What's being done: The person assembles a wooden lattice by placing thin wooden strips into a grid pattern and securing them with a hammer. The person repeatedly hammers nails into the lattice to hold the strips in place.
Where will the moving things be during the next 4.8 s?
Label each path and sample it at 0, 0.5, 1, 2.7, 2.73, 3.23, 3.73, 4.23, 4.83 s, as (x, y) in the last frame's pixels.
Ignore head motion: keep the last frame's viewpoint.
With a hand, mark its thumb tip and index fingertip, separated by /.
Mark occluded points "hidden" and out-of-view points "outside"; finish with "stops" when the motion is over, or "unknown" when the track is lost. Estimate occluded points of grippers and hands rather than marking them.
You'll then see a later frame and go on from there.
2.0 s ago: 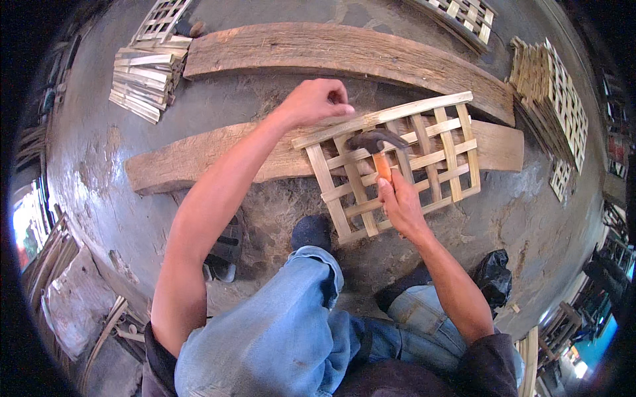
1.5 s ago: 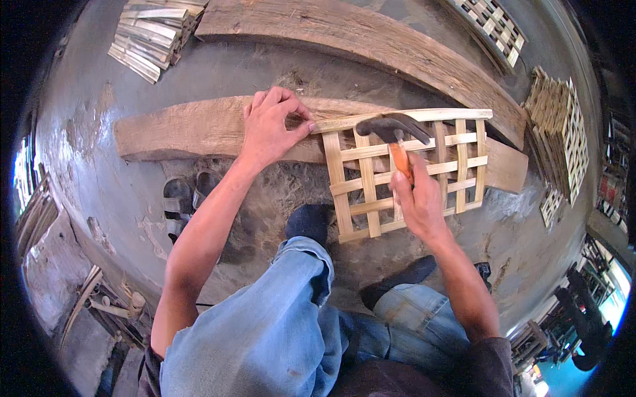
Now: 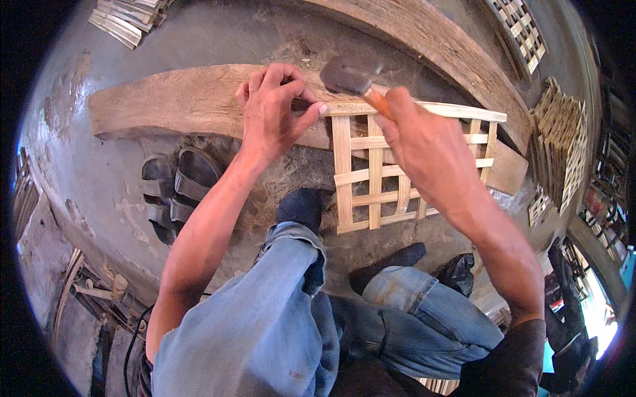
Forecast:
claw hammer with orange and teal handle: (380, 102) (372, 121) (456, 148) (438, 135) (438, 133) (457, 96) (452, 109) (469, 174) (487, 146)
left hand: (318, 111)/(308, 101) (316, 107)/(306, 99) (310, 108)/(302, 98) (382, 105)/(373, 77) (383, 107)/(374, 79) (383, 105)/(374, 77) (378, 105)/(372, 78) (381, 104)/(386, 76) (433, 111)/(425, 98)
right hand: (377, 126)/(392, 117) (378, 134)/(392, 126) (445, 154)/(449, 150) (431, 143)/(442, 144) (432, 143)/(443, 145) (454, 105)/(458, 102) (451, 120)/(455, 121) (467, 175)/(460, 180) (484, 152)/(488, 153)

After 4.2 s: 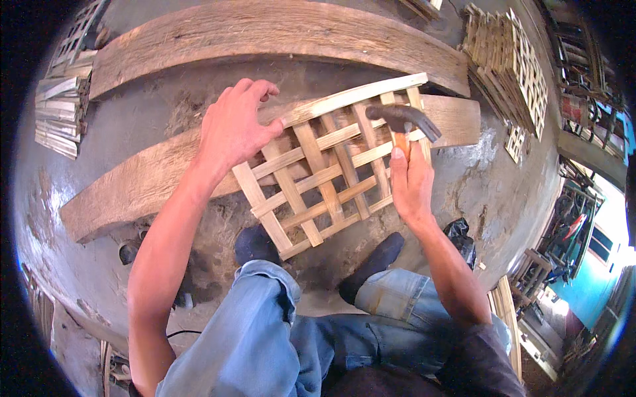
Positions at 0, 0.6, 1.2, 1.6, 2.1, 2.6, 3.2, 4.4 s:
claw hammer with orange and teal handle: (402, 145) (407, 107) (412, 88) (411, 108) (416, 129) (409, 128) (413, 126) (399, 118)
left hand: (274, 121)/(269, 91) (334, 100)/(323, 91) (332, 104)/(318, 97) (331, 104)/(317, 96) (335, 104)/(328, 94) (339, 111)/(328, 92) (335, 111)/(320, 94) (339, 110)/(320, 94)
right hand: (398, 148)/(397, 155) (404, 115)/(412, 114) (403, 96)/(412, 92) (402, 113)/(411, 113) (408, 133)/(415, 133) (404, 136)/(411, 133) (403, 130)/(411, 125) (398, 126)/(408, 125)

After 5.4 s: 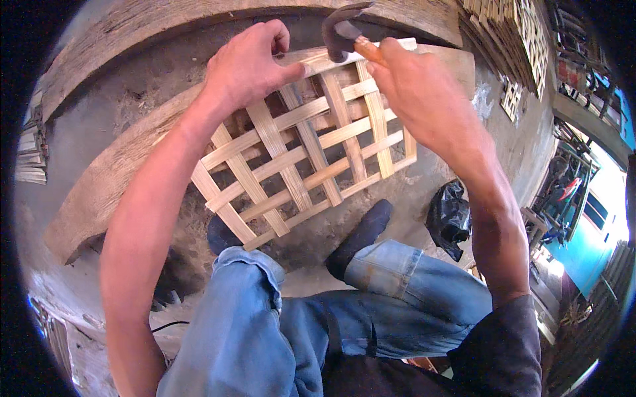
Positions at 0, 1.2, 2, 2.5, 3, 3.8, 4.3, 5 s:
woven bamboo lattice panel with edge rail: (302, 149) (324, 129) (330, 124) (320, 132) (325, 132) (323, 135) (321, 137) (317, 129)
claw hammer with orange and teal handle: (370, 52) (417, 95) (415, 74) (428, 59) (432, 53) (422, 57) (433, 58) (433, 73)
left hand: (296, 69)/(273, 52) (361, 50)/(357, 42) (354, 49)/(354, 39) (357, 48)/(355, 37) (360, 46)/(357, 36) (356, 48)/(356, 36) (353, 45)/(353, 34) (356, 48)/(361, 30)
right hand: (375, 62)/(377, 52) (419, 100)/(423, 87) (423, 87)/(426, 77) (432, 66)/(438, 61) (432, 61)/(439, 57) (426, 69)/(430, 66) (429, 62)/(432, 58) (428, 80)/(442, 78)

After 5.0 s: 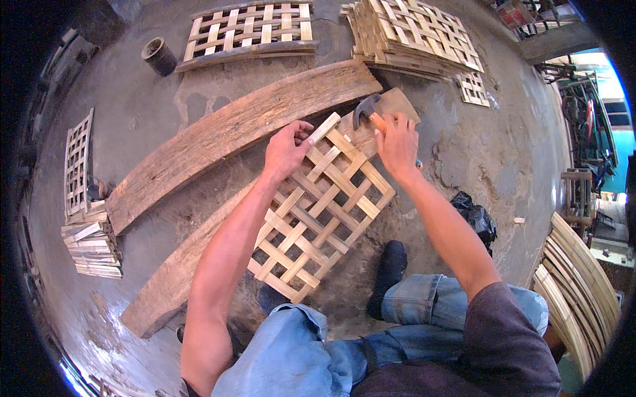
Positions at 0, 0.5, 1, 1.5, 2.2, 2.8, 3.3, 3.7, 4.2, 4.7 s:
woven bamboo lattice panel with edge rail: (313, 208) (301, 194) (138, 50) (176, 87) (233, 161) (239, 196) (242, 207) (248, 203) (237, 201) (237, 201)
left hand: (311, 143)/(309, 128) (285, 127)/(286, 119) (208, 167)/(320, 103) (91, 232)/(93, 211) (159, 279)/(175, 259) (195, 286)/(195, 281) (198, 293)/(196, 289) (199, 294)/(195, 287) (204, 309)/(189, 298) (200, 321)/(183, 307)
right hand: (376, 133)/(385, 124) (375, 149)/(378, 148) (350, 13)/(335, 6) (328, 45)/(335, 6) (326, 102)/(321, 73) (294, 142)/(288, 113) (346, 186)/(346, 186) (349, 192)/(341, 190) (361, 176)/(354, 174) (364, 173)/(357, 172)

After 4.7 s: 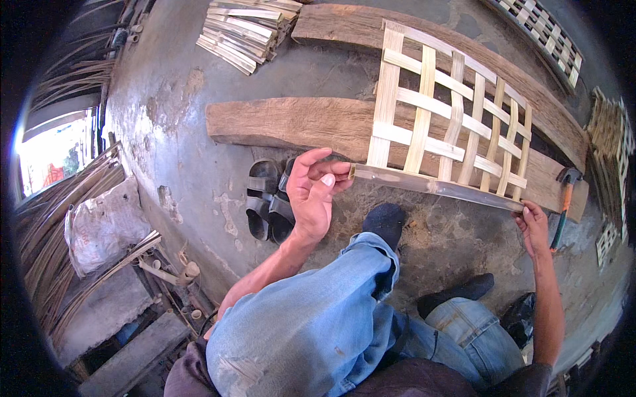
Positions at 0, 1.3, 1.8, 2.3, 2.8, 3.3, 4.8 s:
woven bamboo lattice panel with edge rail: (452, 124) (455, 115) (455, 115) (455, 115) (455, 115) (463, 113) (486, 114)
claw hammer with orange and teal handle: (566, 200) (566, 200) (566, 200) (566, 200) (566, 200) (567, 199) (592, 152)
left hand: (329, 177)/(323, 148) (385, 240)/(384, 235) (386, 235)/(385, 230) (383, 237)/(381, 234) (362, 58)/(361, 58) (367, 60)/(371, 57) (346, 66)/(349, 54)

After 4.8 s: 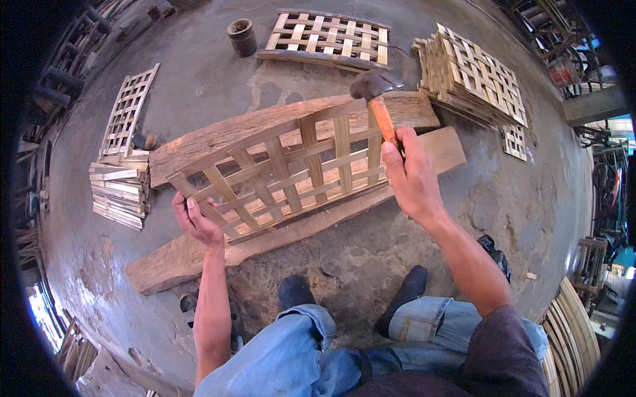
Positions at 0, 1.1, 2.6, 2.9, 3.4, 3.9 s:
woven bamboo lattice panel with edge rail: (288, 171) (272, 178) (274, 179) (271, 181) (289, 172) (291, 173)
claw hammer with orange and teal handle: (384, 121) (334, 117) (419, 131) (417, 132) (414, 121) (409, 117)
left hand: (187, 200)/(186, 187) (192, 196)/(191, 185) (183, 184)/(185, 173) (182, 186)/(182, 174) (176, 190)/(181, 180) (172, 188)/(177, 179)
right hand: (386, 143)/(389, 144) (345, 128)/(341, 144) (430, 143)/(424, 139) (430, 144)/(423, 139) (426, 131)/(423, 128) (424, 123)/(420, 116)

